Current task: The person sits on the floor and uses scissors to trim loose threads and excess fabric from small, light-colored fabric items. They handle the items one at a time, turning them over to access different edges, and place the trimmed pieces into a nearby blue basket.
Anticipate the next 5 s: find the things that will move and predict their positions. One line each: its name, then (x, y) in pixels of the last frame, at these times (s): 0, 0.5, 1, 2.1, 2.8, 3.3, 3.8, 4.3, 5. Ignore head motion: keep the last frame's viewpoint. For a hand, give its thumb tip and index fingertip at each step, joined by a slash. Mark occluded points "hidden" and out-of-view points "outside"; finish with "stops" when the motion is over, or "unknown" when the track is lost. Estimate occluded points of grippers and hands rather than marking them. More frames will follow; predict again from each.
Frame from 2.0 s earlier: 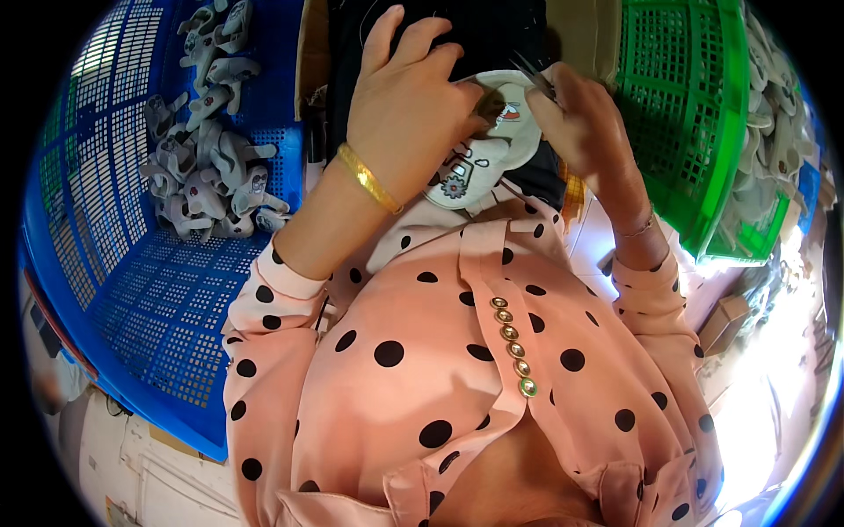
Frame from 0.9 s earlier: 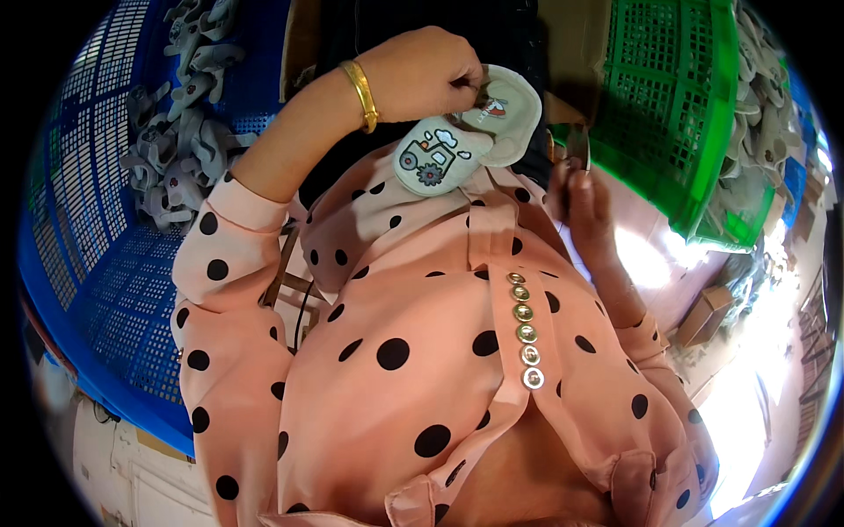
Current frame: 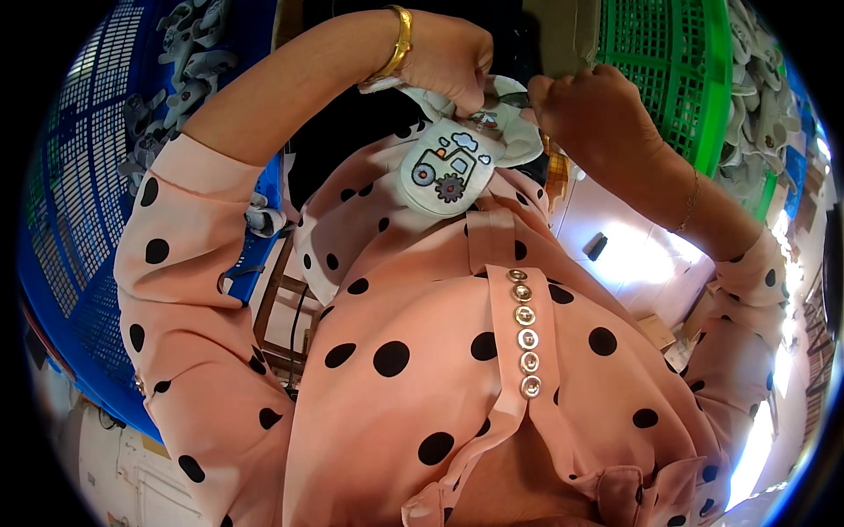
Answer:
small thread-snipping scissors: (520, 99) (510, 96) (506, 96) (546, 81) (521, 77) hidden hidden hidden hidden
light grey fabric shoe upper with tractor print: (468, 145) (467, 142) (468, 143) (478, 112) (462, 87) (702, 40) hidden hidden hidden
left hand: (463, 110)/(456, 109) (455, 108)/(454, 110) (458, 113)/(457, 115) (381, 14)/outside (462, 130)/(469, 112) (269, 179)/(255, 186) (279, 187)/(270, 194) (254, 188)/(252, 188) (289, 56)/(274, 45)
right hand: (565, 112)/(561, 104) (562, 118)/(554, 104) (563, 125)/(553, 112) (537, 119)/(533, 116) (517, 118)/(493, 97) (713, 91)/(714, 81) (700, 65)/(698, 58) (703, 28)/(695, 22) outside

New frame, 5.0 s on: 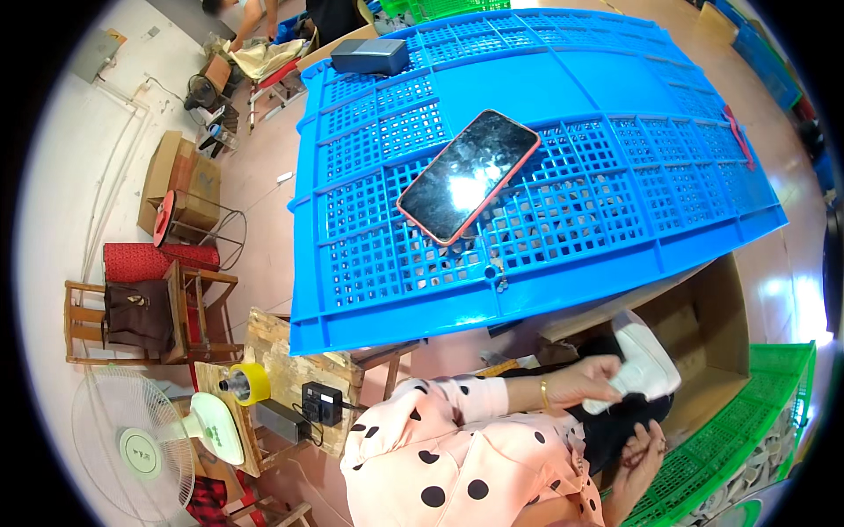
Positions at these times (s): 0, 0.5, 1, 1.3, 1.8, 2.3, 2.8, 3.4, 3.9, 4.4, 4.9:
small thread-snipping scissors: hidden hidden hidden (630, 445) (614, 455) (602, 465) (604, 450) (632, 467) (607, 467) stops
light grey fabric shoe upper with tractor print: (640, 365) (644, 416) (612, 434) (593, 443) (591, 456) (597, 453) (595, 454) (591, 451) (583, 461) stops
left hand: (616, 398)/(616, 383) (612, 454)/(618, 451) outside (564, 525)/outside (594, 457)/(609, 445) (619, 433)/(615, 427) (620, 434)/(619, 433) (580, 458)/(606, 438) (590, 454)/(600, 446) (613, 439)/(608, 443) (588, 454)/(598, 446)
right hand: (661, 436)/(653, 424) (676, 439)/(671, 432) (627, 445)/(623, 434) (616, 449)/(607, 448) (603, 457)/(594, 451) (599, 467)/(603, 471) (599, 457)/(604, 471) (622, 463)/(629, 455) (595, 464)/(607, 456) stops

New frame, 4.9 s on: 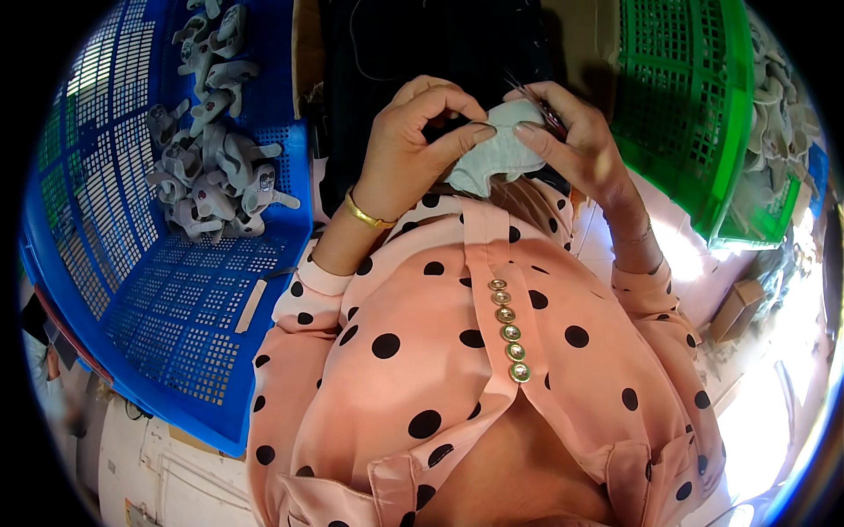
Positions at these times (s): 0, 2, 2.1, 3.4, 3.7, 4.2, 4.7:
small thread-snipping scissors: (543, 109) (545, 112) (550, 112) (547, 102) (547, 121) (513, 139) (497, 137)
light grey fabric shoe upper with tractor print: (498, 148) (515, 154) (516, 149) (493, 147) (498, 150) (492, 153) (485, 154)
left hand: (489, 139)/(483, 113) (510, 104)/(492, 122) (515, 98)/(497, 117) (434, 141)/(453, 113) (458, 152)/(469, 136) (454, 140)/(456, 134) (443, 133)/(443, 130)
right hand: (513, 133)/(522, 99) (537, 122)/(537, 100) (543, 120)/(544, 98) (541, 117)/(556, 124) (534, 139)/(565, 133) (516, 156)/(557, 140) (502, 147)/(540, 134)

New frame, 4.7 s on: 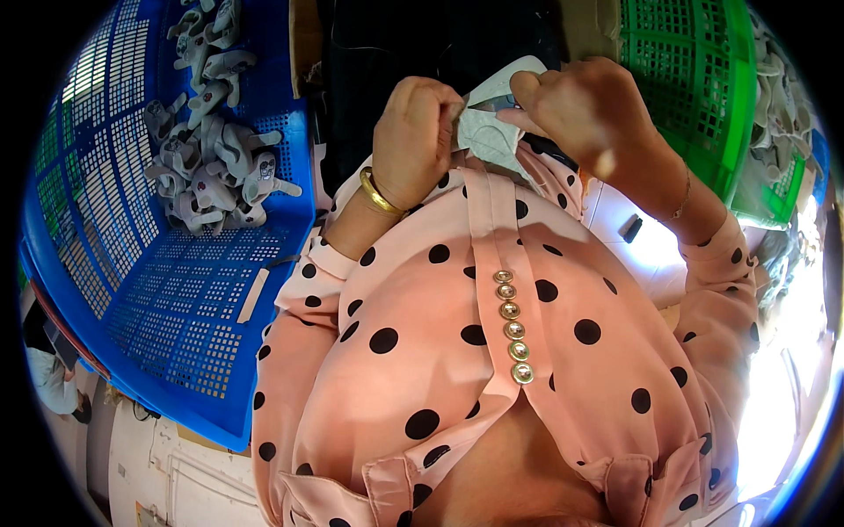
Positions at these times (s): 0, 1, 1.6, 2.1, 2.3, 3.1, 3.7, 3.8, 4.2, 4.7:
small thread-snipping scissors: (504, 104) (495, 108) (500, 106) (501, 105) (497, 107) (493, 108) (539, 98) (545, 121) (545, 151) (563, 139)
light grey fabric shoe upper with tractor print: (492, 123) (486, 122) (493, 121) (494, 118) (492, 118) (490, 118) (499, 113) (506, 111) (505, 114) (513, 97)
left hand: (448, 102)/(448, 98) (452, 139)/(440, 108) (458, 128)/(454, 112) (455, 124)/(457, 109) (448, 119)/(453, 109) (444, 117)/(452, 113) (466, 150)/(471, 120) (481, 160)/(488, 140) (489, 153)/(485, 141) (490, 161)/(511, 136)
right hand: (510, 114)/(548, 101) (500, 117)/(533, 98) (505, 117)/(550, 100) (519, 114)/(554, 98) (512, 117)/(549, 96) (506, 115)/(542, 97) (534, 120)/(561, 104) (550, 138)/(582, 123) (549, 163)/(593, 150) (566, 169)/(575, 166)

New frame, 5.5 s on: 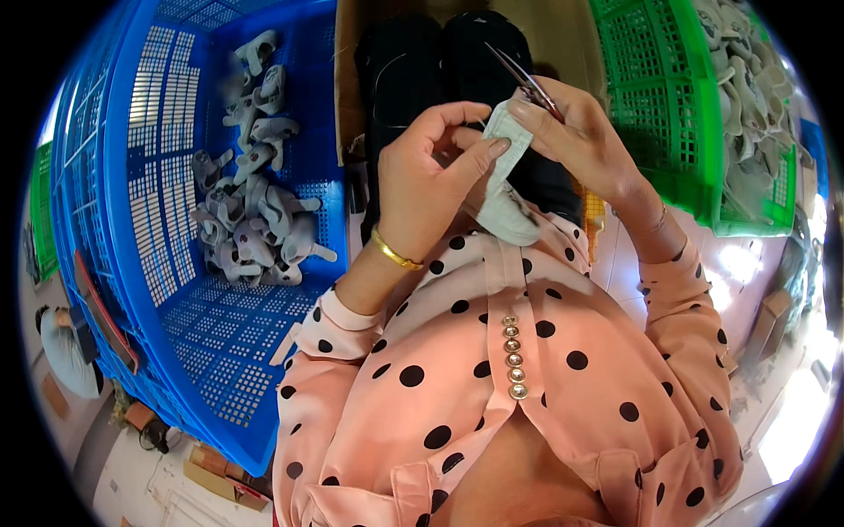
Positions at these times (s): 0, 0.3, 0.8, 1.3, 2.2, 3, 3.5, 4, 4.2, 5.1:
small thread-snipping scissors: (530, 87) (493, 104) (518, 98) (557, 139) (524, 106) (544, 154) (545, 126) (523, 125) stops
light grey fabric shoe upper with tractor print: (501, 178) (488, 189) (501, 170) (509, 154) (509, 160) (501, 166) (501, 163) (492, 174) (492, 175) (446, 122)
left hand: (502, 145)/(487, 133) (474, 157)/(466, 150) (477, 130)/(468, 135) (496, 109)/(487, 113) (504, 154)/(509, 131) (505, 141)/(491, 138) (485, 130)/(483, 135) (469, 168)/(466, 148) (461, 158)/(460, 152) (497, 174)/(485, 160)
right hand: (510, 108)/(523, 126) (486, 126)/(498, 147) (515, 114)/(529, 123) (557, 150)/(590, 146) (516, 118)/(516, 141) (538, 162)/(570, 157) (534, 142)/(554, 148) (503, 138)/(510, 160) (505, 141)/(510, 161) (479, 142)/(497, 111)

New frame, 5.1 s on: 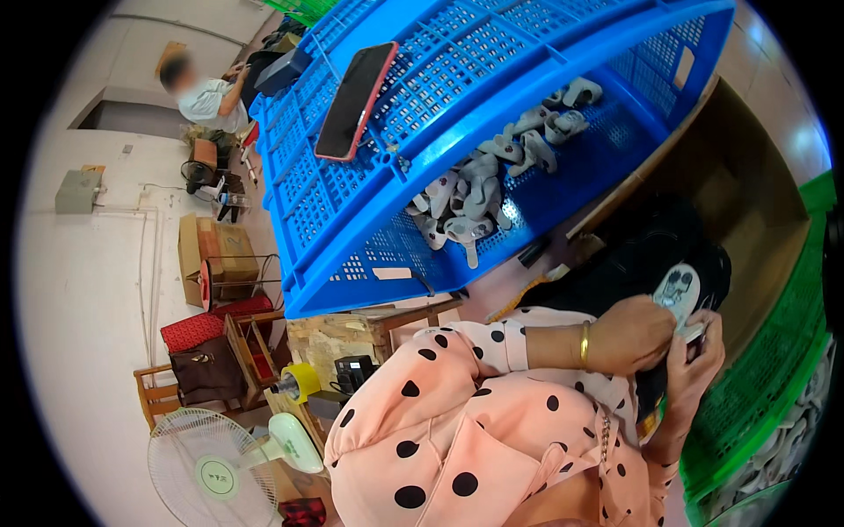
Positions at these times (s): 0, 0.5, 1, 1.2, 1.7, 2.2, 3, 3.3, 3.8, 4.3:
small thread-snipping scissors: (695, 344) (726, 334) (703, 325) (699, 323) (689, 325) (690, 323) (691, 350) (684, 345) (680, 346) (686, 349)
light grey fabric shoe upper with tractor print: (673, 300) (671, 350) (657, 348) (659, 344) (656, 337) (657, 338) (653, 340) (649, 345) stops
left hand: (659, 350)/(664, 338) (668, 333)/(689, 305) (673, 330)/(672, 318) (673, 313)/(670, 306) (674, 297)/(674, 292) (668, 303)/(668, 300) (682, 303)/(672, 314) (673, 304)/(666, 315) stops
right hand: (678, 330)/(695, 325) (709, 358)/(696, 334) (688, 329)/(684, 329) (688, 325)/(699, 324) (682, 334)/(703, 348) (685, 330)/(704, 344) (677, 355)/(697, 366) (671, 351)/(694, 362) (669, 352)/(690, 368) (676, 355)/(692, 364)

